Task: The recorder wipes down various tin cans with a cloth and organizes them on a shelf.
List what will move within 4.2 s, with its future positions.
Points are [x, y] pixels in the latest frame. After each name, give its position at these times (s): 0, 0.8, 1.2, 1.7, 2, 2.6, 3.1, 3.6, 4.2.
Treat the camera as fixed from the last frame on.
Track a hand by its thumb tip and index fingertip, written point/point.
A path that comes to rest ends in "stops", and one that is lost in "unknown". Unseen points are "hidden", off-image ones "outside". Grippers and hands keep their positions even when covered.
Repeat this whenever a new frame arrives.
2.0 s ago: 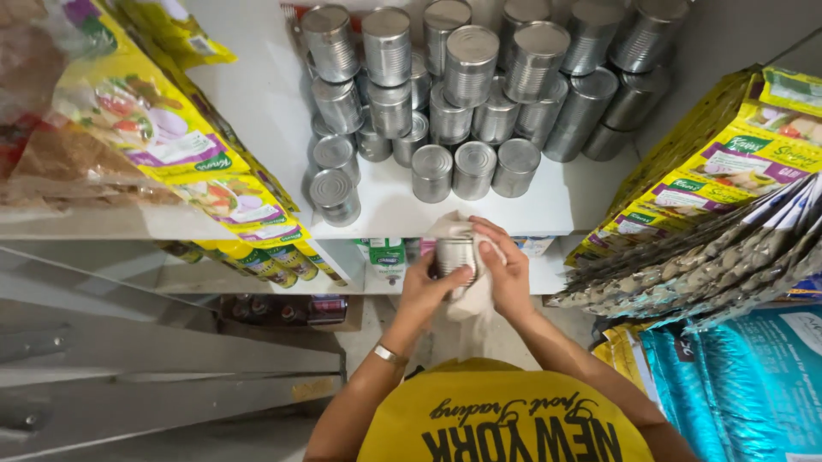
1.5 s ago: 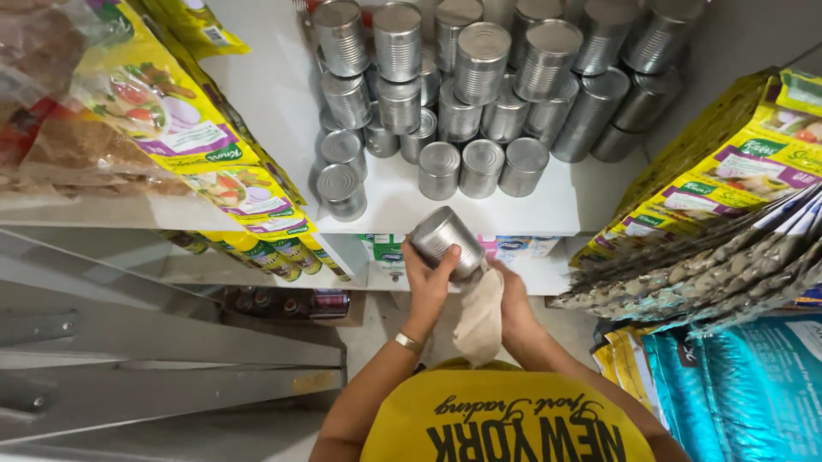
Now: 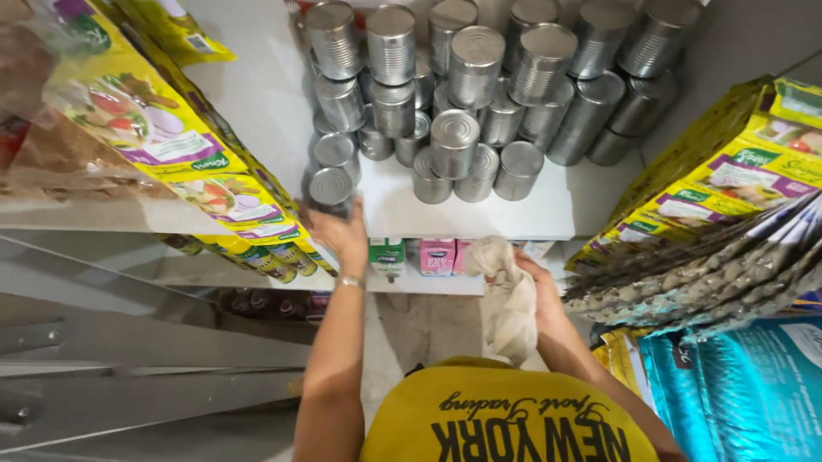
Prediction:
off-white cloth: [506, 302] [461, 249] [466, 252] [494, 278] [493, 309] [508, 297] [495, 318] [540, 303] [542, 307]
silver tin can: [331, 194] [453, 269] [460, 271] [458, 268] [484, 275] [482, 278] [474, 250] [519, 181] [518, 142]
left hand: [361, 199]/[303, 204] [474, 278]/[450, 240] [479, 290]/[450, 240] [478, 275]/[444, 235] [474, 268]/[477, 255] [476, 269]/[481, 264] [479, 258]/[447, 233] [533, 213]/[506, 147] [532, 168]/[502, 100]
right hand: [518, 258]/[499, 250] [471, 278]/[470, 267] [475, 276]/[473, 267] [492, 257]/[488, 245] [516, 248]/[498, 229] [509, 242]/[494, 227] [513, 260]/[498, 248] [545, 267]/[532, 253] [554, 268]/[541, 260]

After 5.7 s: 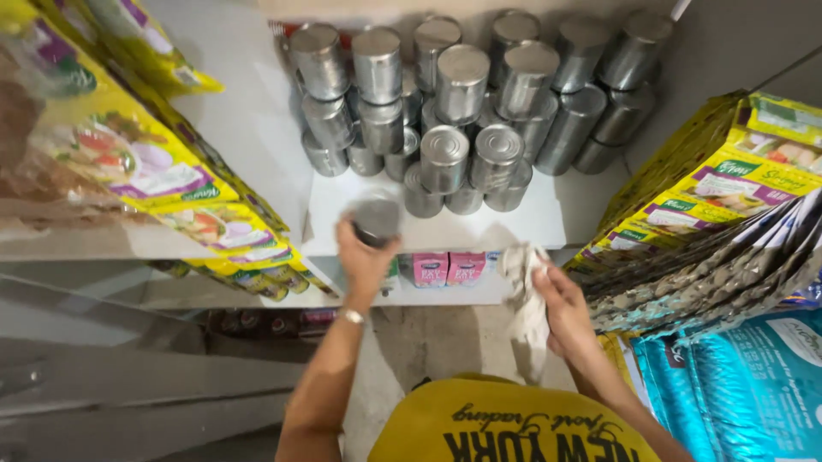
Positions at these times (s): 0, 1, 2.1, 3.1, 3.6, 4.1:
off-white cloth: [527, 305] [494, 319] [484, 326] [504, 303] [515, 242] [513, 225]
silver tin can: [375, 221] [469, 307] [477, 288] [376, 207] [384, 200] [382, 194]
left hand: [400, 238]/[354, 213] [472, 327]/[448, 276] [457, 286]/[461, 276] [398, 213]/[354, 195] [411, 218]/[352, 190] [401, 214]/[360, 184]
right hand: [534, 278]/[525, 262] [475, 283]/[475, 277] [501, 273]/[476, 269] [524, 262]/[506, 265] [537, 217]/[537, 204] [519, 187]/[521, 174]

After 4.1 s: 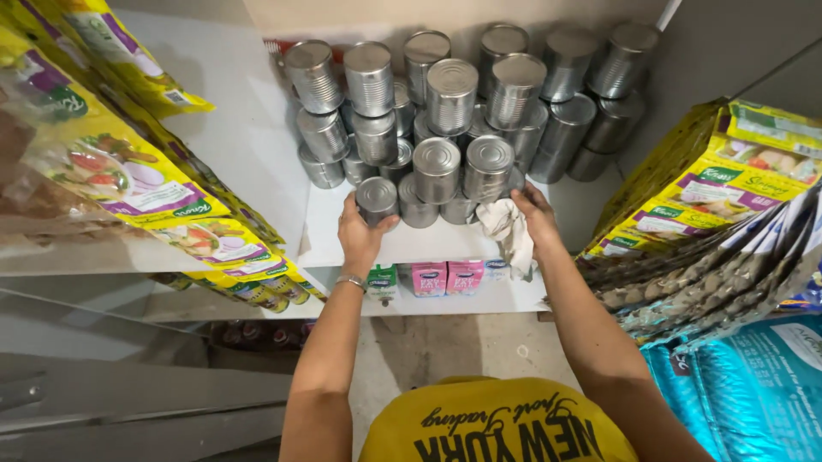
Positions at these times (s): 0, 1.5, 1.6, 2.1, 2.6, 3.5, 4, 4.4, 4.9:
off-white cloth: [510, 231] [501, 235] [504, 238] [551, 234] [645, 292] [518, 245] [516, 241] [516, 247] [468, 258]
silver tin can: [376, 201] [393, 187] [393, 187] [393, 187] [393, 187] [393, 187] [393, 187] [386, 194] [437, 262]
left hand: [398, 221]/[357, 191] [465, 196]/[413, 152] [472, 200]/[423, 155] [583, 291]/[591, 273] [658, 246]/[661, 227] [482, 97]/[430, 63] [459, 123]/[399, 66] [410, 217]/[354, 184] [455, 284]/[424, 243]
right hand: [515, 193]/[517, 181] [502, 195]/[526, 170] [503, 199]/[526, 175] [558, 214]/[571, 210] [586, 219]/[598, 213] [549, 212]/[565, 208] [546, 212]/[559, 208] [546, 215]/[553, 211] [483, 236]/[481, 225]

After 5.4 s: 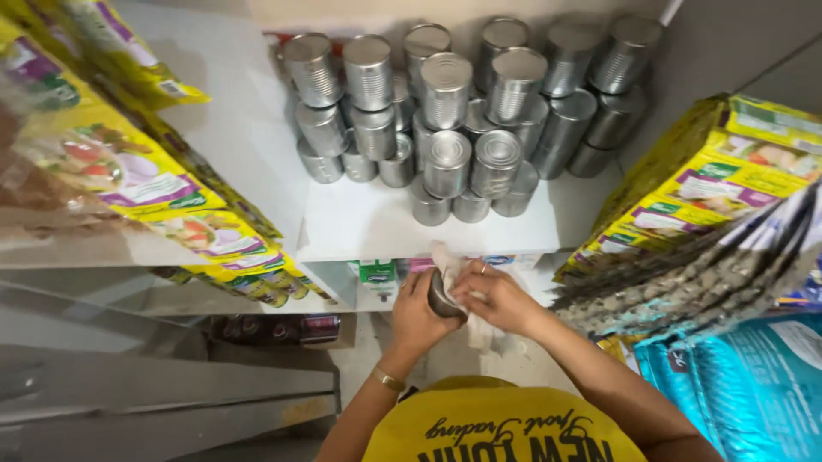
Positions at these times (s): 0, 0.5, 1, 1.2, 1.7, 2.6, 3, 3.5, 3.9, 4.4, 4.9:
off-white cloth: [462, 293] [458, 291] [486, 315] [487, 321] [464, 348] [460, 284] [493, 304] [514, 308] [515, 313] [526, 296] [462, 261]
silver tin can: [447, 164] [447, 164] [447, 164] [447, 164] [447, 164] [447, 164] [447, 164] [447, 164] [449, 166] [449, 194] [462, 302]
silver tin can: [446, 294] [434, 296] [461, 311] [461, 303] [439, 287] [455, 303] [411, 266] [332, 214] [339, 215] stops
left hand: [458, 315]/[435, 270] [458, 316]/[424, 274] [450, 306]/[453, 297] [447, 296]/[459, 291] [456, 301]/[409, 269] [471, 327]/[439, 279] [432, 287]/[387, 248] [361, 218]/[296, 206] [467, 195]/[409, 147] [462, 218]/[421, 177] [481, 323]/[448, 270]
right hand: [458, 301]/[454, 294] [463, 294]/[454, 280] [478, 283]/[473, 268] [479, 277]/[468, 263] [468, 298]/[447, 296] [460, 302]/[466, 296] [474, 302]/[475, 296] [507, 283]/[506, 281] [514, 281]/[513, 279] [551, 268]/[543, 267] [478, 295]/[473, 283]

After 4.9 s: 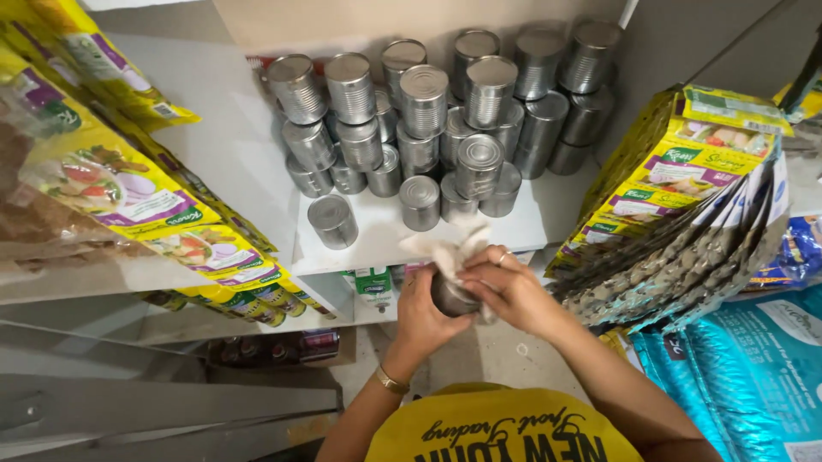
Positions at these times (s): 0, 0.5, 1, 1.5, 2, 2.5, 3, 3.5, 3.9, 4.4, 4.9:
off-white cloth: [452, 254] [503, 297] [469, 273] [486, 315] [467, 344] [487, 340] [484, 316] [494, 311] [503, 305] [511, 299] [502, 238]
silver tin can: [455, 293] [467, 294] [452, 286] [458, 296] [442, 282] [444, 273] [385, 241] [369, 216] stops
silver tin can: [423, 101] [423, 101] [423, 101] [423, 101] [423, 101] [423, 101] [423, 101] [423, 101] [423, 101] [422, 94] [461, 239]
left hand: [476, 314]/[441, 265] [480, 321]/[446, 267] [465, 302]/[438, 269] [447, 296]/[452, 284] [438, 284]/[429, 267] [463, 294]/[420, 259] [414, 252]/[365, 235] [392, 231]/[341, 212] [422, 161]/[368, 133] [448, 117]/[394, 97] [480, 264]/[442, 226]
right hand: [470, 287]/[465, 275] [483, 280]/[478, 273] [474, 286]/[473, 267] [483, 269]/[470, 253] [472, 289]/[448, 287] [482, 289]/[463, 292] [488, 281]/[467, 285] [504, 272]/[487, 275] [514, 272]/[497, 273] [527, 265]/[507, 269] [509, 262]/[501, 259]

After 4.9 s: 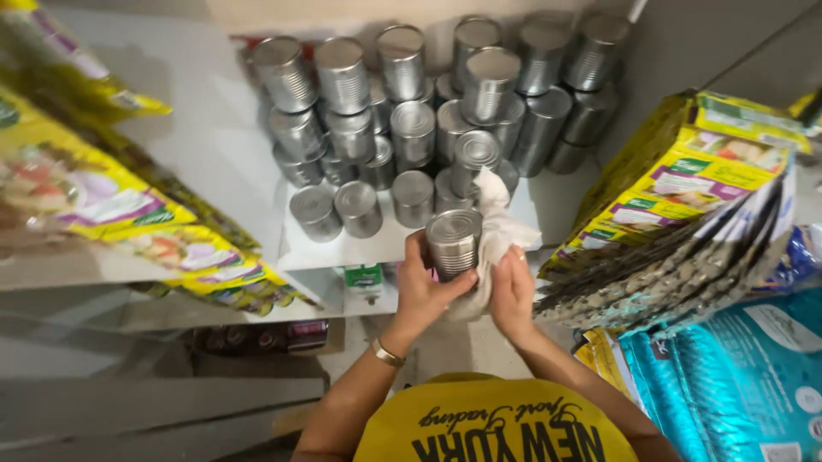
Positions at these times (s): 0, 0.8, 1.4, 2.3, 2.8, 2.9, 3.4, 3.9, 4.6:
off-white cloth: [496, 241] [488, 272] [484, 332] [470, 301] [477, 306] [481, 312] [482, 309] [485, 305] [527, 301]
silver tin can: [453, 245] [451, 287] [444, 280] [453, 305] [338, 252] [317, 249] [311, 240] [293, 241] [293, 241]
left hand: [472, 272]/[434, 230] [468, 289]/[448, 257] [474, 298]/[428, 246] [470, 327]/[435, 271] [376, 257]/[320, 246] [354, 251]/[297, 242] [347, 241]/[288, 232] [328, 243]/[262, 258] [495, 177]/[446, 150]
right hand: [502, 266]/[494, 263] [487, 284]/[481, 273] [485, 275]/[465, 277] [461, 282]/[461, 272] [477, 294]/[476, 291] [479, 292]/[477, 287] [486, 280]/[484, 279] [490, 277]/[489, 276] [559, 276]/[529, 254]

